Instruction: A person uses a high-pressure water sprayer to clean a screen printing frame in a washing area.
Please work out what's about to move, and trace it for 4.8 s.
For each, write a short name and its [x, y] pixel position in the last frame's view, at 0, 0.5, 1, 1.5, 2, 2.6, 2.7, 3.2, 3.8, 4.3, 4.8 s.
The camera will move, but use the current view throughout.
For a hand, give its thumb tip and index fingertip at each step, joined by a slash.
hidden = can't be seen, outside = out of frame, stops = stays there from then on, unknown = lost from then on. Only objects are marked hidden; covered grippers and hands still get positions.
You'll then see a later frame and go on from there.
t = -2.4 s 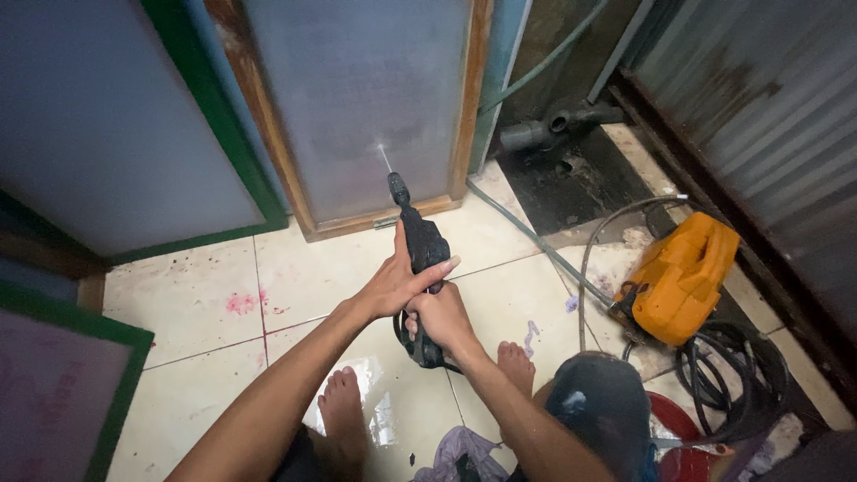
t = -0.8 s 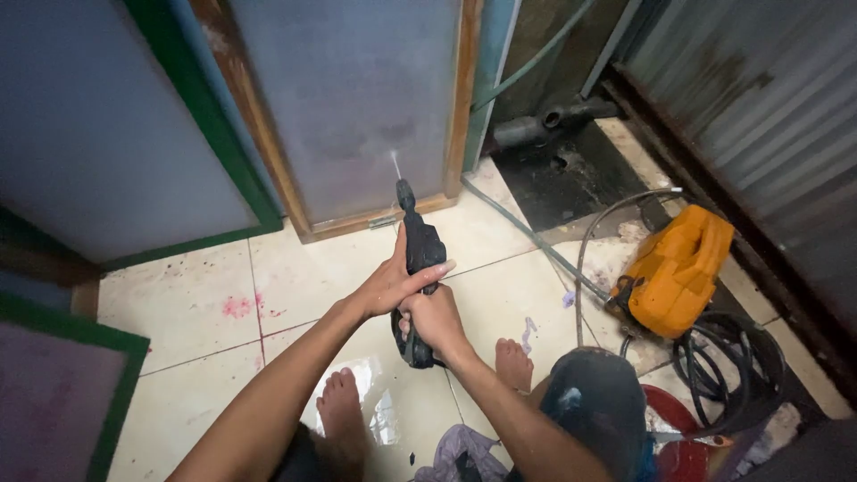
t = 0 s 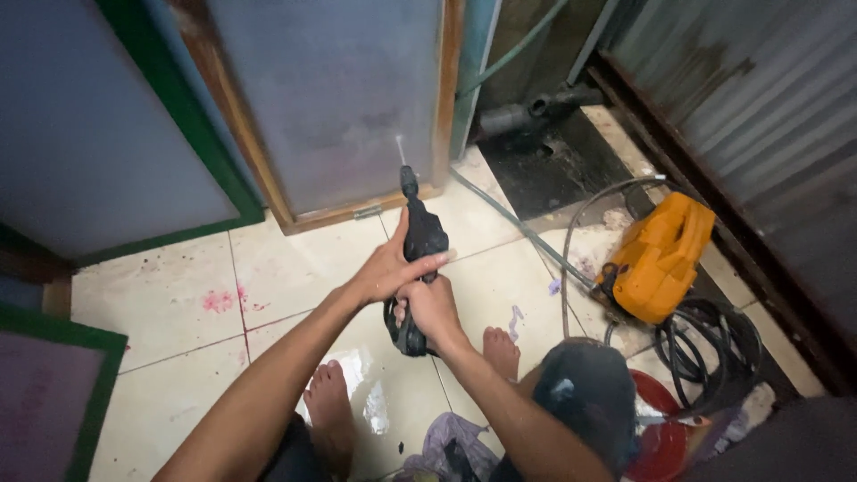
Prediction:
black pressure washer spray gun: [424, 245] [427, 247] [427, 250] [428, 243] [429, 259] [427, 277] [427, 273] [434, 249] [429, 241] stops
left hand: [463, 259]/[414, 205] [455, 263]/[414, 205] [453, 270]/[420, 207] [455, 275]/[426, 201] [453, 275]/[420, 225] [451, 290]/[419, 251] [450, 288]/[419, 248] [461, 277]/[431, 206] [456, 277]/[422, 188] [454, 273]/[415, 190] [454, 277]/[413, 189]
right hand: [402, 300]/[400, 300] [402, 303]/[399, 304] [400, 303]/[396, 307] [400, 302]/[396, 313] [401, 311]/[399, 312] [396, 324]/[396, 325] [397, 324]/[396, 324] [405, 304]/[403, 317] stops

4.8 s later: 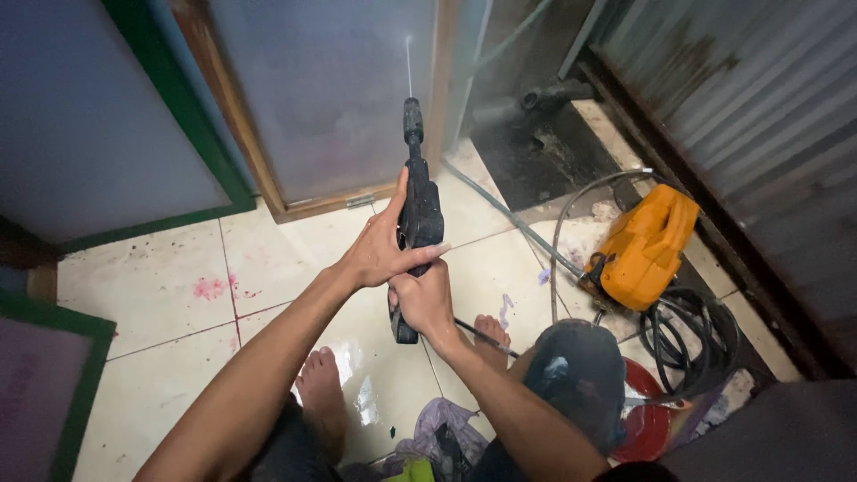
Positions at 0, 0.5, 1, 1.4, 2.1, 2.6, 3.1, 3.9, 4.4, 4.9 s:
black pressure washer spray gun: [422, 218] [408, 238] [405, 242] [416, 240] [416, 240] [414, 236] [420, 237] [414, 237] [410, 233] [395, 230]
left hand: [448, 255]/[407, 170] [443, 258]/[386, 193] [435, 268]/[395, 205] [446, 262]/[405, 205] [445, 257]/[403, 202] [446, 255]/[401, 201] [447, 258]/[409, 198] [450, 245]/[395, 196] [440, 247]/[385, 199] [428, 244]/[377, 188]
right hand: [397, 282]/[397, 299] [392, 301]/[392, 308] [383, 300]/[382, 307] [392, 296]/[392, 301] [393, 295]/[392, 301] [392, 293]/[392, 300] [391, 293]/[391, 300] [397, 292]/[398, 299] [392, 295]/[393, 303] [378, 291]/[381, 302]

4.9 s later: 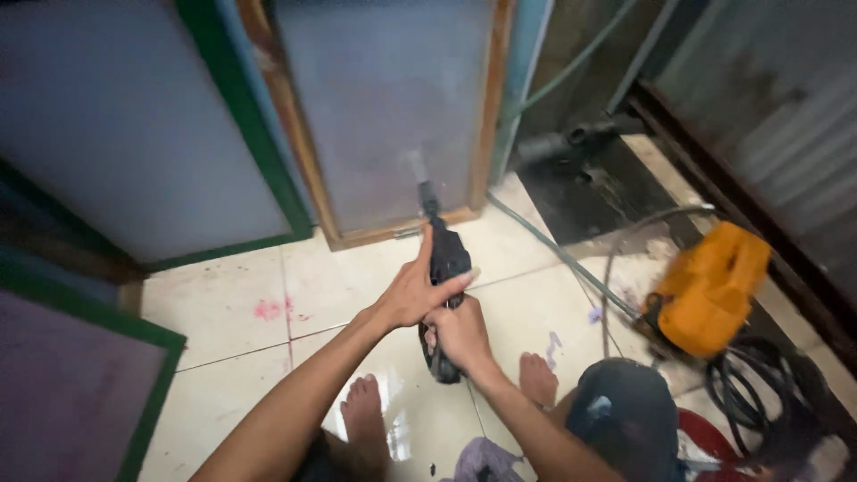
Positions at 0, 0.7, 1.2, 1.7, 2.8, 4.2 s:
black pressure washer spray gun: [449, 261] [399, 255] stops
left hand: [482, 277]/[432, 221] [433, 267]/[364, 217] [431, 269]/[362, 215] [426, 272]/[360, 216] [425, 275]/[358, 221] [435, 270]/[365, 219]
right hand: [429, 319]/[431, 331] [391, 319]/[394, 327] [388, 319]/[392, 326] [384, 322]/[387, 329] [383, 324]/[388, 335] [391, 323]/[396, 333]

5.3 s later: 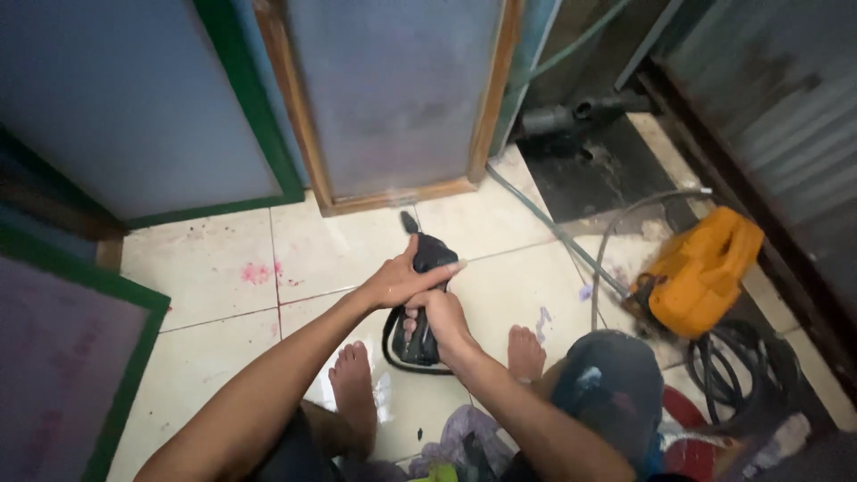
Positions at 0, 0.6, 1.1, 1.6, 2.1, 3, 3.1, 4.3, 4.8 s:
black pressure washer spray gun: [433, 265] [435, 265] [445, 272] [455, 273] [461, 273] [505, 270] [511, 268] [495, 227] [513, 48]
left hand: [461, 272]/[418, 235] [402, 173]/[430, 203] [436, 175]/[438, 190] [434, 160]/[452, 190] [428, 168]/[450, 168] [447, 172]/[465, 176] [449, 172]/[466, 176] [495, 212]/[479, 219] [500, 82]/[472, 72]
right hand: [405, 309]/[408, 309] [396, 319]/[408, 316] [410, 337]/[422, 324] [426, 345]/[440, 329] [434, 347]/[442, 323] [487, 339]/[489, 315] [496, 337]/[497, 312] [457, 278]/[464, 279] [469, 107]/[452, 114]

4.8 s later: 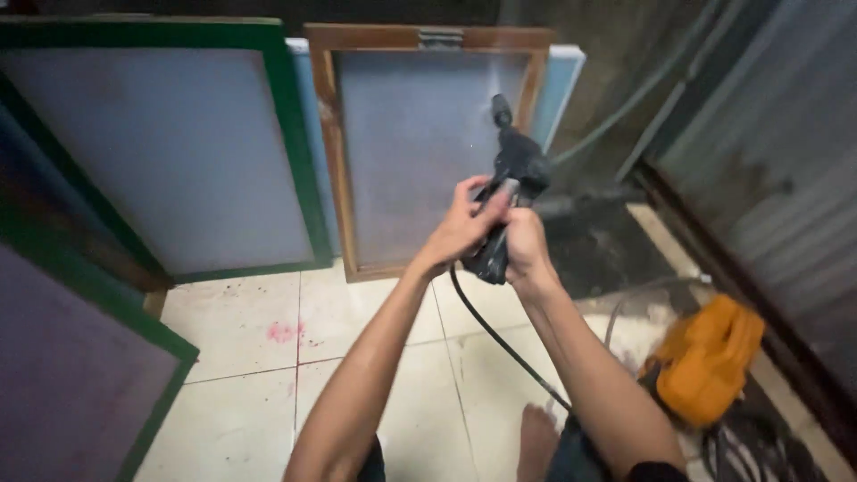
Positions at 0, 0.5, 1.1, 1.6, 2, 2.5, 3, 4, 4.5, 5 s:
black pressure washer spray gun: [517, 174] [557, 172] [524, 172] [528, 177] [460, 188] [408, 236] [461, 260] [465, 287] [415, 294] [406, 310]
left hand: [507, 197]/[487, 185] [556, 209]/[537, 169] [547, 216]/[499, 169] [540, 218]/[504, 175] [477, 221]/[437, 179] [414, 265]/[385, 231] [451, 273]/[441, 251] [486, 293]/[443, 266] [441, 298]/[390, 274] [410, 306]/[384, 297]
right hand: [483, 213]/[470, 217] [519, 208]/[528, 205] [505, 231]/[508, 226] [511, 219]/[508, 211] [445, 229]/[435, 226] [401, 279]/[390, 289] [439, 307]/[430, 313] [448, 333]/[447, 336] [400, 346]/[395, 353] [389, 345]/[378, 358]

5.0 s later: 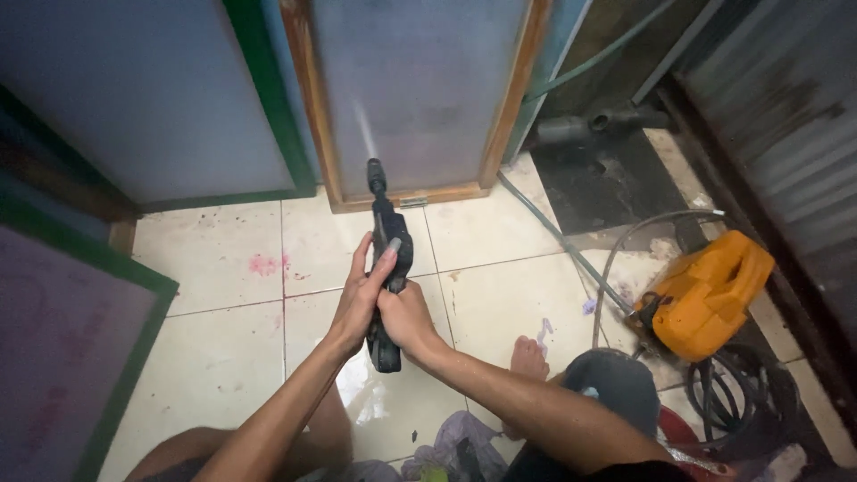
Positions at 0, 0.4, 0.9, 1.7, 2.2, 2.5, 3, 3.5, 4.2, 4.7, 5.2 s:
black pressure washer spray gun: [391, 250] [434, 244] [491, 248] [473, 265] [414, 268] [396, 269] [463, 257] [496, 233] [406, 182] [427, 137] [498, 126]
left hand: [393, 248]/[365, 234] [437, 244]/[416, 223] [505, 248]/[472, 226] [502, 262]/[464, 260] [438, 255]/[414, 266] [414, 252]/[388, 263] [479, 270]/[447, 250] [514, 258]/[489, 211] [414, 195]/[376, 166] [442, 163]/[391, 120] [503, 151]/[477, 101]
right hand: [371, 289]/[359, 304] [407, 276]/[397, 292] [461, 278]/[446, 284] [454, 301]/[451, 307] [405, 302]/[406, 310] [388, 305]/[384, 313] [434, 300]/[424, 305] [460, 283]/[448, 289] [385, 255]/[379, 251] [393, 232]/[393, 233] [442, 212]/[438, 222]

